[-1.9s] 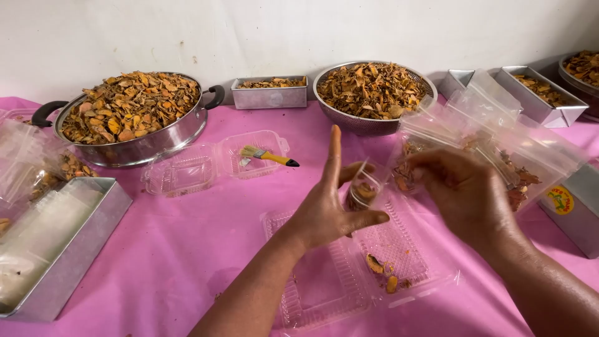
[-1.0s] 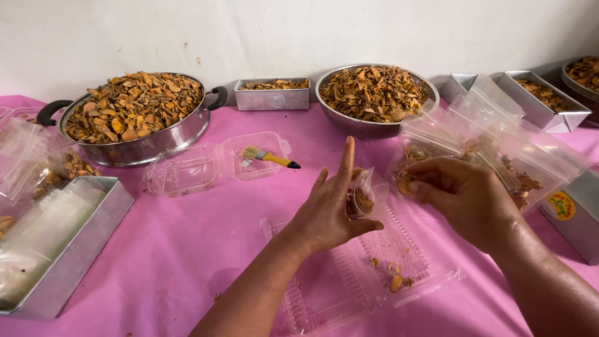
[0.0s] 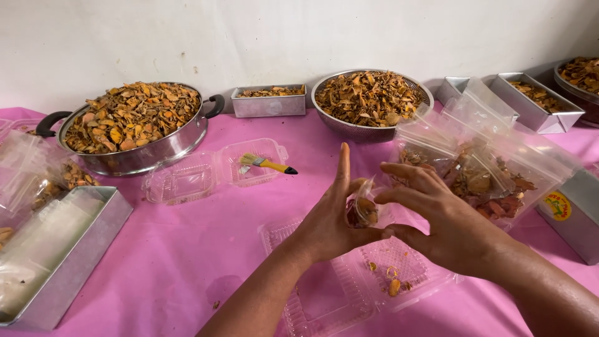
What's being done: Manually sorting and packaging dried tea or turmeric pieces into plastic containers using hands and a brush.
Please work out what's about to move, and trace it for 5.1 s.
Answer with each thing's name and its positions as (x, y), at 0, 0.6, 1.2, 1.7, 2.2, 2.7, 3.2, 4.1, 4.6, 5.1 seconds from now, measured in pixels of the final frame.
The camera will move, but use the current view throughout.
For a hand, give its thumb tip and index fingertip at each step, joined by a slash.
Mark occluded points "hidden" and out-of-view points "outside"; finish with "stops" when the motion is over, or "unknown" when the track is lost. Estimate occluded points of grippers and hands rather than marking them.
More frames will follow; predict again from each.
small clear zip bag of turmeric: (362, 206) (363, 207) (365, 206) (358, 204) (353, 205) (351, 203) (365, 206) (372, 207) (370, 209) (351, 184)
pinch of small turmeric pieces: (394, 286) (394, 286) (394, 286) (394, 286) (386, 284) (394, 242) (367, 208) hidden hidden hidden
left hand: (392, 233)/(339, 143) (387, 236)/(350, 147) (389, 231)/(349, 147) (385, 230)/(343, 147) (367, 233)/(348, 151) (370, 233)/(345, 149) (387, 235)/(349, 148) (393, 234)/(339, 143) (395, 242)/(341, 146) (373, 207)/(305, 135)
right hand: (388, 231)/(372, 201) (382, 230)/(371, 225) (389, 228)/(374, 197) (403, 218)/(389, 187) (392, 281)/(384, 286) (398, 249)/(394, 249) (379, 196)/(368, 186) (403, 199)/(385, 190) (400, 195)/(386, 181) (389, 287)/(386, 288)

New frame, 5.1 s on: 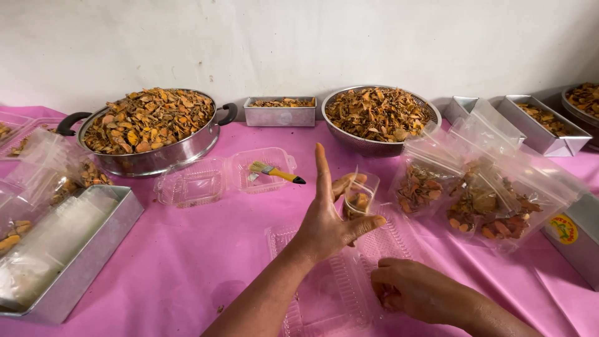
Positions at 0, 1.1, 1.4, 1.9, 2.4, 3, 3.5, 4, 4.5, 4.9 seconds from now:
small clear zip bag of turmeric: (358, 198) (360, 200) (360, 203) (375, 218) (370, 231) (364, 216) (363, 217) (366, 223) (379, 220) (382, 222)
left hand: (379, 222)/(316, 148) (383, 223)/(319, 150) (389, 222)/(319, 147) (365, 203)/(352, 159) (377, 211)/(381, 202) (365, 194)/(368, 189) (362, 191)/(365, 188) (368, 200)/(370, 198) (365, 204)/(365, 190) (369, 205)/(371, 200)
right hand: (392, 304)/(389, 304) (383, 182)/(376, 165) (376, 212)/(377, 193) (403, 205)/(384, 201) (384, 233)/(381, 243) (398, 226)/(389, 236) (393, 226)/(368, 199) (391, 230)/(368, 226) (395, 205)/(389, 192) (401, 206)/(404, 180)

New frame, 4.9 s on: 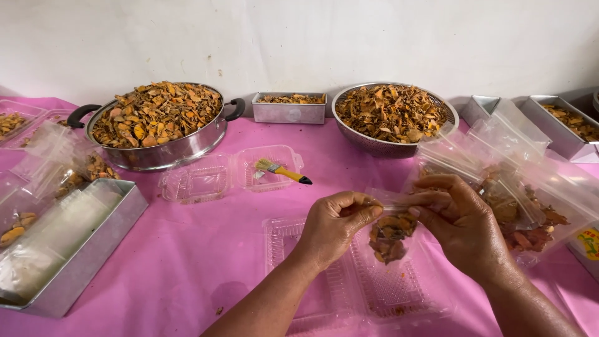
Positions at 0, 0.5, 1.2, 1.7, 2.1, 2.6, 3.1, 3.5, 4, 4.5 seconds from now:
small clear zip bag of turmeric: (392, 230) (390, 229) (387, 240) (389, 243) (394, 239) (389, 224) (390, 227) (378, 225) (376, 210) (387, 217)
left hand: (379, 211)/(381, 206) (378, 210)/(379, 209) (384, 217)/(388, 215) (385, 224)/(384, 224) (385, 218)/(391, 212) (372, 204)/(374, 198) (374, 204)/(375, 198) (373, 202)/(369, 198) (352, 185)/(352, 182) (356, 189)/(355, 191)
right hand: (413, 213)/(417, 186) (395, 219)/(389, 212) (397, 223)/(390, 212) (397, 227)/(392, 226) (414, 224)/(404, 209) (411, 215)/(408, 201) (412, 215)/(410, 201) (407, 216)/(407, 201) (409, 209)/(398, 211) (417, 205)/(408, 205)

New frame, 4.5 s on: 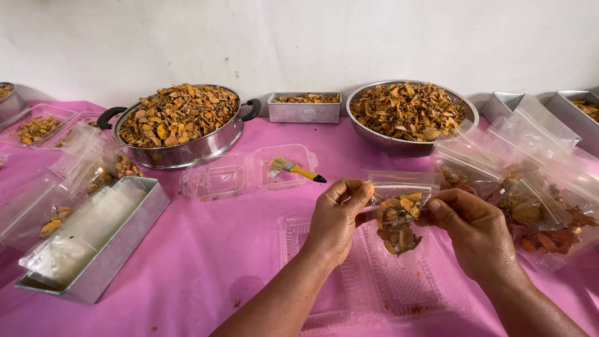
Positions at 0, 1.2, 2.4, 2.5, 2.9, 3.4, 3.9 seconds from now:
small clear zip bag of turmeric: (400, 215) (392, 184) (405, 205) (411, 209) (414, 157) (401, 182) (401, 182)
empty clear plastic clamshell: (365, 271) (365, 271) (365, 271) (365, 271) (365, 271) (365, 271) (348, 285)
left hand: (370, 188)/(369, 190) (379, 207)/(387, 184) (377, 218)/(396, 204) (381, 226)/(397, 201) (382, 245)/(398, 222) (391, 254)/(402, 239) (350, 283)/(365, 260)
right hand: (432, 205)/(423, 204) (415, 219)/(422, 184) (449, 199)/(445, 170) (449, 191)/(436, 189) (441, 156)/(442, 147) (431, 188)/(438, 166) (424, 288)/(415, 266)

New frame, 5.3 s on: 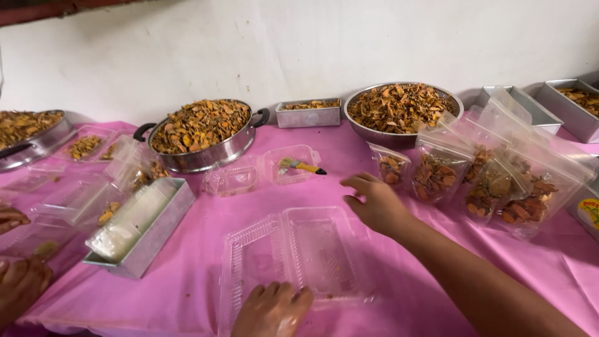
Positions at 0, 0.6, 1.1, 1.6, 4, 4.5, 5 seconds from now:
empty clear plastic clamshell: (292, 262) (242, 201) (248, 162) (262, 164) stops
yellow-handled brush: (302, 166) (329, 173) (552, 234) hidden hidden hidden (586, 312)
clear clamshell filled with turmeric pieces: outside outside outside outside hidden hidden (428, 253)
left hand: (298, 303)/(301, 292) (205, 257)/(220, 230) (249, 186)/(255, 174) (272, 198)/(273, 165) (290, 257)/(297, 247) (289, 254)/(296, 244) (291, 249)/(296, 240)
right hand: (345, 197)/(340, 184) (342, 184)/(339, 181) outside unknown

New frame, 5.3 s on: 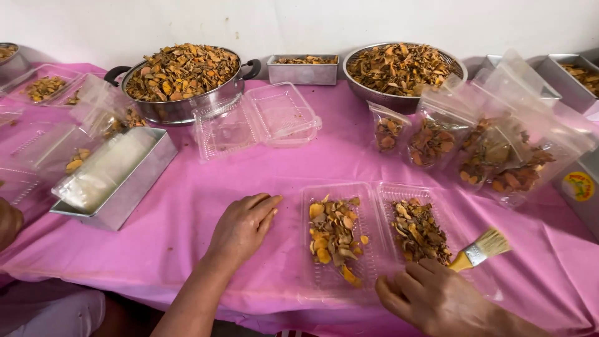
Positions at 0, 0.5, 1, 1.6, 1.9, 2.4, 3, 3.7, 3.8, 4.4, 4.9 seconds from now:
yellow-handled brush: (473, 255) (423, 243) (377, 231) (401, 230) (416, 202) (389, 215) (381, 194) (399, 213) (388, 200) (400, 217) (396, 215)
clear clamshell filled with turmeric pieces: (382, 239) (375, 231) (384, 237) (388, 229) (388, 230) (386, 229) (388, 231) (388, 229) (390, 232) (395, 237) (397, 240)
left hand: (272, 212)/(280, 197) (301, 190)/(307, 176) (320, 191)/(321, 182) (326, 188)/(325, 183) (321, 190)/(325, 181) (321, 191)/(325, 180) (323, 191)/(325, 181) (322, 192)/(324, 181) (323, 191)/(324, 181) (322, 190)/(323, 181) (343, 231)/(333, 234)
right hand: (392, 287)/(385, 285) (469, 253)/(441, 210) (385, 202)/(377, 183) (410, 216)/(390, 200) (419, 212)/(408, 195) (397, 221)/(380, 208) (386, 206)/(377, 189) (404, 214)/(396, 202) (393, 207)/(386, 193) (401, 219)/(396, 208) (397, 220)/(395, 206)

